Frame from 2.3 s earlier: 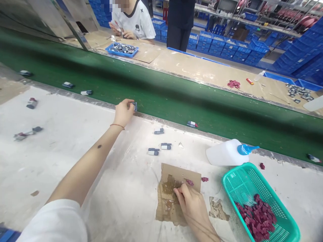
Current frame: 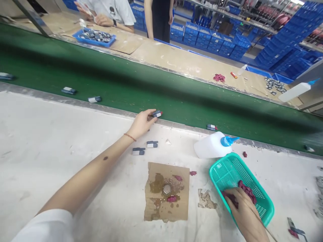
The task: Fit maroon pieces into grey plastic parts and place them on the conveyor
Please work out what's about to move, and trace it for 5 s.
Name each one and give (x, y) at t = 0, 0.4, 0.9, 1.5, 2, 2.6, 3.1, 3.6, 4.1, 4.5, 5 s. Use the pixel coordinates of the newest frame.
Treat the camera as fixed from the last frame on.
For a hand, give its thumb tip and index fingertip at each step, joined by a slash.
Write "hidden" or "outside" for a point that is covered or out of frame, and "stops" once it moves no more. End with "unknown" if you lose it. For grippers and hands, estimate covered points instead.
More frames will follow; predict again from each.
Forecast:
grey plastic part: (157, 114) (213, 129) stops
grey plastic part: (152, 144) (152, 145) (153, 165) (155, 175) (153, 174) (154, 174) (163, 122) (181, 118) stops
grey plastic part: (94, 99) (94, 99) (94, 99) (94, 99) (94, 99) (94, 99) (94, 99) (158, 114) (169, 150) (157, 168) (150, 170)
maroon piece: (161, 112) (218, 128) stops
maroon piece: hidden (221, 185) (171, 184) (161, 189) (162, 176) (158, 174) (169, 124) (183, 114) stops
maroon piece: hidden hidden hidden hidden hidden hidden hidden hidden (228, 187) (179, 186) (161, 189)
left hand: (156, 119)/(156, 112) (154, 149)/(157, 144) (156, 158)/(159, 158) (161, 181)/(163, 170) (159, 176)/(162, 171) (162, 178)/(164, 172) (167, 127)/(168, 121) (157, 115)/(158, 115) (168, 150)/(168, 152) (164, 172)/(162, 169) (162, 179)/(164, 169)
right hand: (227, 195)/(223, 194) (220, 186)/(217, 182) (176, 183)/(174, 189) (168, 188)/(165, 195) (171, 177)/(169, 180) (166, 177)/(164, 180) (218, 181)/(214, 178) (230, 195)/(225, 192) (228, 187)/(223, 181) (181, 183)/(185, 192) (167, 186)/(169, 198)

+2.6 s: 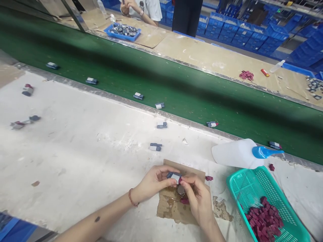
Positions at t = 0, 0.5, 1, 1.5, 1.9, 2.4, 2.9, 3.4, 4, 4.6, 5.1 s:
grey plastic part: (174, 177) (188, 123) (267, 140) stops
grey plastic part: (159, 106) (159, 106) (178, 113) (195, 157) (182, 175) (175, 175) (176, 178) (177, 179) (188, 114) (204, 119) (204, 119)
grey plastic part: (138, 96) (138, 96) (138, 96) (138, 96) (138, 96) (138, 96) (138, 96) (138, 96) (138, 96) (212, 122) (182, 166)
maroon piece: (180, 180) (194, 126) (269, 136) stops
maroon piece: hidden hidden hidden (258, 209) (202, 197) (181, 195) (185, 183) (184, 182) (190, 114) (198, 117) (209, 122)
maroon piece: hidden hidden hidden hidden hidden hidden hidden hidden hidden (246, 205) (219, 190)
left hand: (179, 181)/(180, 174) (187, 127)/(188, 121) (176, 114)/(177, 113) (189, 153)/(187, 155) (182, 176)/(179, 171) (180, 182)/(180, 171) (181, 184)/(182, 175) (182, 186)/(184, 178) (186, 117)/(187, 111) (207, 126)/(206, 122) (187, 170)/(184, 167)
right hand: (183, 180)/(180, 183) (241, 196)/(236, 191) (251, 214)/(244, 208) (253, 207)/(245, 196) (199, 190)/(201, 200) (183, 190)/(183, 202) (189, 180)/(189, 186) (184, 181)/(182, 185) (258, 209)/(251, 200) (247, 207)/(243, 204) (221, 190)/(213, 186)

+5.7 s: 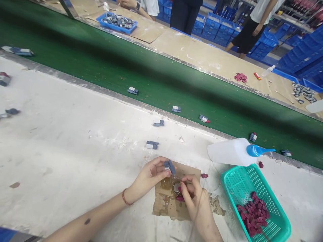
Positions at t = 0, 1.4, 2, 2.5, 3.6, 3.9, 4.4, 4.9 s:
grey plastic part: (170, 167) (169, 171) (191, 161) hidden (204, 117) stops
grey plastic part: (176, 109) (176, 109) (176, 109) (176, 109) (246, 134) (254, 148) (193, 172) (177, 167)
grey plastic part: (133, 90) (133, 90) (133, 90) (176, 107) (199, 139) stops
maroon piece: (181, 188) (176, 178) (193, 167) hidden (208, 121) stops
maroon piece: hidden hidden hidden hidden hidden hidden (214, 187) (179, 190)
left hand: (174, 172)/(171, 165) (176, 176)/(174, 170) (184, 159)/(183, 154) (173, 109)/(173, 103) (223, 132)/(229, 128) (209, 136)/(211, 137) (187, 171)/(185, 167) (178, 166)/(178, 157)
right hand: (182, 184)/(180, 185) (179, 174)/(179, 181) (190, 176)/(189, 173) unknown

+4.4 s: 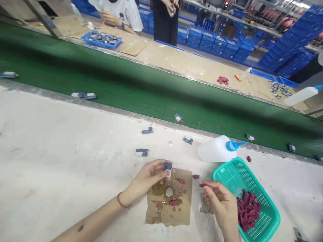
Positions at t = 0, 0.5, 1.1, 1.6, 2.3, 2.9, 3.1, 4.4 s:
grey plastic part: (168, 169) (154, 166) (154, 169) (158, 171) (163, 177) (167, 128) (171, 117) (207, 127)
grey plastic part: (90, 96) (90, 96) (90, 96) (90, 96) (90, 96) (90, 96) (90, 96) (143, 127)
grey plastic part: (78, 95) (78, 95) (78, 95) (78, 95) (78, 95) (78, 95) (78, 95) (137, 128)
maroon piece: (202, 185) (168, 193) (174, 182) (170, 173) (170, 177) (174, 131) (176, 120) (201, 128)
left hand: (173, 172)/(173, 169) (165, 168)/(166, 160) (163, 170)/(164, 165) (165, 175)/(161, 171) (169, 182)/(164, 176) (171, 130)/(171, 127) (168, 116)/(171, 113) (147, 133)/(146, 127)
right hand: (204, 186)/(200, 186) (170, 191)/(165, 196) (177, 183)/(175, 183) (174, 171)/(173, 177) (171, 175)/(170, 181) (241, 199)/(236, 197) (239, 196)/(235, 197) (172, 190)/(170, 202)

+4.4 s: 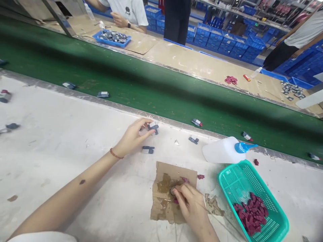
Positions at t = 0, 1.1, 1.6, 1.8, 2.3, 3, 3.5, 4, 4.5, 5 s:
grey plastic part: (153, 126) (164, 175) (163, 178) (166, 178) (166, 181) (169, 182) (174, 153) (192, 120) stops
grey plastic part: (145, 126) (138, 126) stops
grey plastic part: (103, 94) (103, 94) (103, 94) (103, 94) (103, 94) (103, 94) (103, 94) (168, 114) (176, 115) (169, 156)
maroon piece: (173, 192) (184, 180) (182, 178) (179, 180) (174, 180) (174, 182) (181, 153) (197, 122) stops
maroon piece: hidden hidden hidden hidden hidden hidden hidden hidden (226, 196) (189, 188)
left hand: (155, 131)/(153, 126) (172, 179)/(167, 174) (173, 182)/(172, 184) (172, 183)/(174, 183) (172, 188)/(172, 185) (172, 189)/(174, 185) (171, 155)/(168, 152) (168, 117)/(172, 112) (175, 117)/(178, 113) (173, 158)/(171, 160)
right hand: (178, 189)/(176, 200) (189, 177)/(188, 183) (189, 176)/(187, 180) (186, 178)/(183, 181) (181, 179)/(179, 186) (176, 179)/(175, 191) (239, 203)/(233, 199) (235, 203)/(234, 204) (229, 194)/(223, 192) (190, 182)/(191, 188)

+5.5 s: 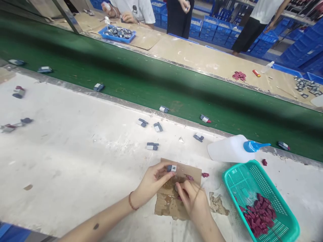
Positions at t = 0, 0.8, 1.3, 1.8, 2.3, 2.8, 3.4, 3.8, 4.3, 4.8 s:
grey plastic part: (171, 168) (173, 179) (175, 183) (186, 179) (168, 168) (159, 158) (139, 143) (99, 137) (149, 122) (197, 111)
maroon piece: (178, 186) (185, 185) (182, 184) (187, 175) (167, 159) (159, 149) (140, 136) (96, 125) (151, 113) (202, 113)
left hand: (175, 172)/(177, 169) (174, 179)/(177, 177) (176, 184)/(178, 182) (188, 179)/(183, 178) (170, 165)/(165, 165) (157, 156)/(159, 153) (144, 145)/(140, 141) (109, 129)/(100, 134) (152, 119)/(152, 120) (183, 114)/(182, 109)
right hand: (180, 183)/(180, 195) (190, 181)/(189, 188) (182, 184)/(181, 191) (214, 189)/(208, 185) (210, 199)/(203, 198) (198, 196)/(191, 196) (194, 192)/(189, 192) (194, 190)/(190, 190) (196, 190)/(191, 191) (200, 193)/(193, 193)

